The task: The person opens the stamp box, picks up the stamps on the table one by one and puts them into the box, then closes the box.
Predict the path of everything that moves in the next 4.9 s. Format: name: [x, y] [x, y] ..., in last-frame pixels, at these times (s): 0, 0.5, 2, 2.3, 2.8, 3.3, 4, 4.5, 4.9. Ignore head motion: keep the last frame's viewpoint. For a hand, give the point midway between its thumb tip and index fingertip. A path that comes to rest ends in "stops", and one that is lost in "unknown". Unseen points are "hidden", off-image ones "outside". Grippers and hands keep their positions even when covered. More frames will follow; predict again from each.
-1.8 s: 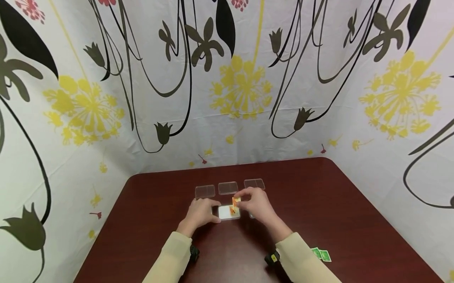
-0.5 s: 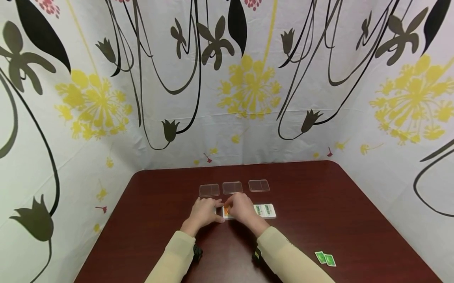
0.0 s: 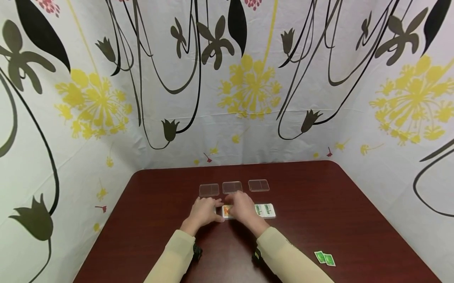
green stamp: [329, 259] [329, 259] [329, 259] [329, 259] [327, 256] [327, 256] [328, 252] [319, 240] [306, 231]
left hand: [229, 212] [229, 212] [208, 214] [206, 214] stops
right hand: [233, 205] [234, 195] [314, 238] [321, 249] [325, 250] [330, 259] [332, 251] [322, 238] [308, 230]

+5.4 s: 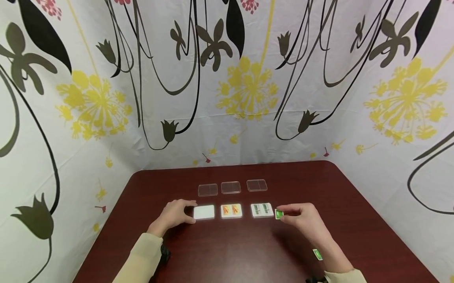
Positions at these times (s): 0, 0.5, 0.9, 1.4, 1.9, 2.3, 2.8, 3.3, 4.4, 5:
green stamp: [279, 214] [255, 205] [234, 201] [212, 204] [207, 209] stops
right hand: [282, 214] [258, 205] [238, 200] [216, 201] [211, 208] [211, 209] [211, 210] [213, 204] [241, 199] [266, 204]

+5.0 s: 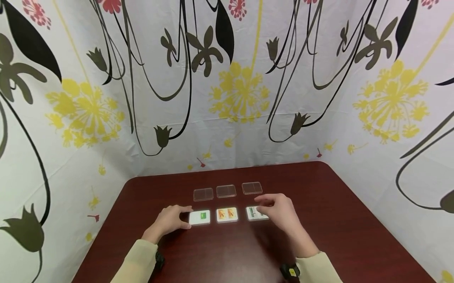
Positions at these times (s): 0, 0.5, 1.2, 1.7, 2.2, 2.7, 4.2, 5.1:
green stamp: [314, 254] [314, 254] [314, 254] [314, 254] [314, 251] [312, 250] [298, 230] [255, 213]
right hand: [260, 205] [279, 213] [303, 236] [312, 248] [315, 254] [313, 253] [298, 230] [258, 216]

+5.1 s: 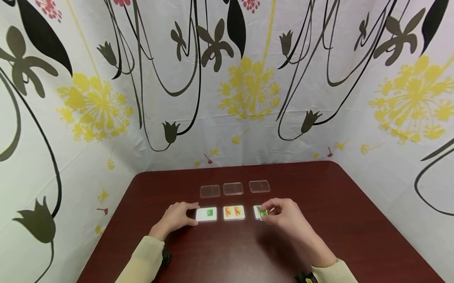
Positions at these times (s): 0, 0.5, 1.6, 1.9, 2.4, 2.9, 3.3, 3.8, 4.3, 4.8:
green stamp: [263, 213] [241, 209] [204, 208] [203, 210] stops
left hand: [203, 214] [203, 213] [203, 213] [203, 213] [203, 213] [203, 213] [203, 213] [204, 211] [205, 201] [210, 212]
right hand: [266, 216] [243, 210] [207, 205] [206, 207] [207, 207] [207, 209] [206, 206] [208, 203] [221, 200] [248, 209]

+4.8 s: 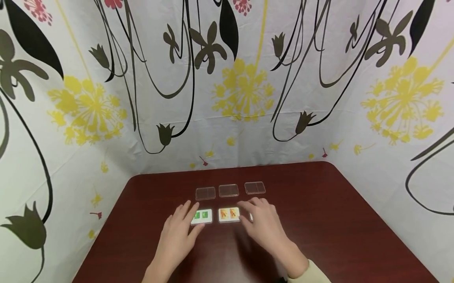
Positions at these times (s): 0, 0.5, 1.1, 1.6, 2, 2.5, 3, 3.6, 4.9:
left hand: [204, 214] [207, 213] [211, 214] [219, 218] [225, 234] [226, 244] [211, 240] [196, 227] [198, 219]
right hand: [243, 210] [267, 210] [258, 210] [249, 203] [250, 189] [253, 188] [256, 191] [256, 191] [260, 194]

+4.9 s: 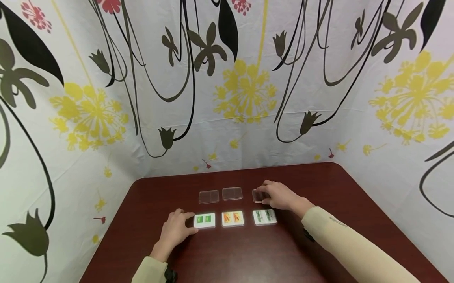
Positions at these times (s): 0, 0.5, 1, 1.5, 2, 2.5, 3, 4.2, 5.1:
clear plastic box lid: [262, 196] [261, 200] [263, 208] [264, 215] stops
right hand: [263, 197] [262, 203] [263, 210] [263, 217] [263, 219] [263, 220] [262, 220] [240, 194] [236, 197]

